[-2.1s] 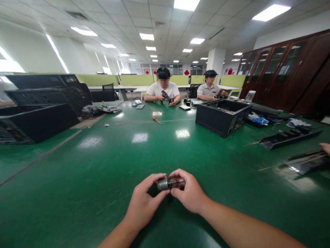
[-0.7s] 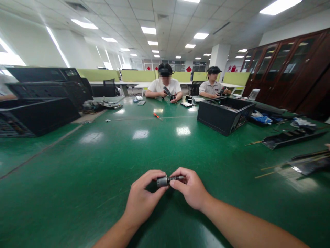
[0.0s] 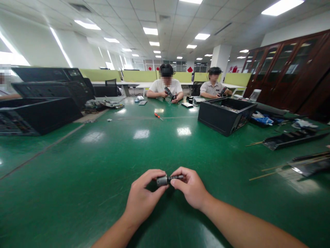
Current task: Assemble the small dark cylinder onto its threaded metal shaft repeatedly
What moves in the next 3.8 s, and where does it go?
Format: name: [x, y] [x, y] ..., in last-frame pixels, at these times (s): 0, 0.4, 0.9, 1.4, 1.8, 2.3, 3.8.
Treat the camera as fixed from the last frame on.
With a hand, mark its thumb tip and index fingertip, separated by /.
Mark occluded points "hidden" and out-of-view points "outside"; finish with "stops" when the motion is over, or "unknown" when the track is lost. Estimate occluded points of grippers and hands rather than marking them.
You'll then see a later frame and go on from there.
right hand: [171, 182]/[171, 181] [172, 182]/[172, 181] [172, 182]/[172, 181] [172, 181]/[172, 180] [173, 181]/[173, 180] [173, 180]/[173, 180] [175, 176]/[176, 176]

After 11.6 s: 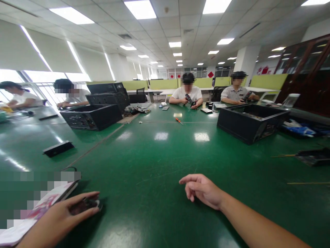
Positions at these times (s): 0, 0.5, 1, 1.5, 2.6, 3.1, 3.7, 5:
dark cylinder with threaded metal shaft: [89, 205] [174, 181] [182, 182] [182, 184] [180, 183] [179, 181] [178, 181] [177, 179]
left hand: [98, 204]/[99, 193] [175, 185]/[178, 178] [180, 185]/[185, 177] [181, 186]/[186, 181] [179, 183]/[184, 178] [178, 183]/[183, 177] [177, 182]/[182, 176] [176, 180]/[180, 175]
right hand: [188, 186]/[180, 184] [188, 183]/[186, 176] [187, 189]/[184, 181] [185, 186]/[185, 185] [188, 185]/[187, 184] [188, 184]/[188, 183] stops

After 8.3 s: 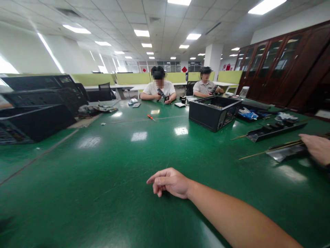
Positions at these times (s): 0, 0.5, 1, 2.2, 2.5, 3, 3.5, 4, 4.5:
right hand: [154, 182]/[148, 185] [154, 184]/[148, 186] [158, 179]/[156, 172] [157, 186]/[158, 185] stops

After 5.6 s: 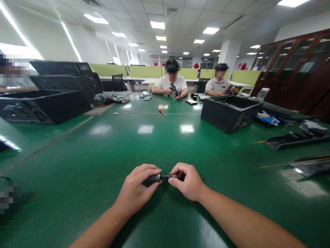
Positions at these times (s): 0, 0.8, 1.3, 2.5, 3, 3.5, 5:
dark cylinder with threaded metal shaft: [159, 178] [157, 176] [157, 176] [137, 158] [104, 181] [28, 233] [28, 233]
left hand: [158, 179]/[161, 173] [157, 178]/[159, 172] [157, 178]/[159, 172] [141, 161]/[137, 151] unknown
right hand: [170, 180]/[171, 180] [170, 178]/[172, 179] [171, 178]/[173, 178] [182, 158]/[181, 175] [179, 156]/[183, 171] [178, 156]/[179, 167] [187, 149]/[177, 161]

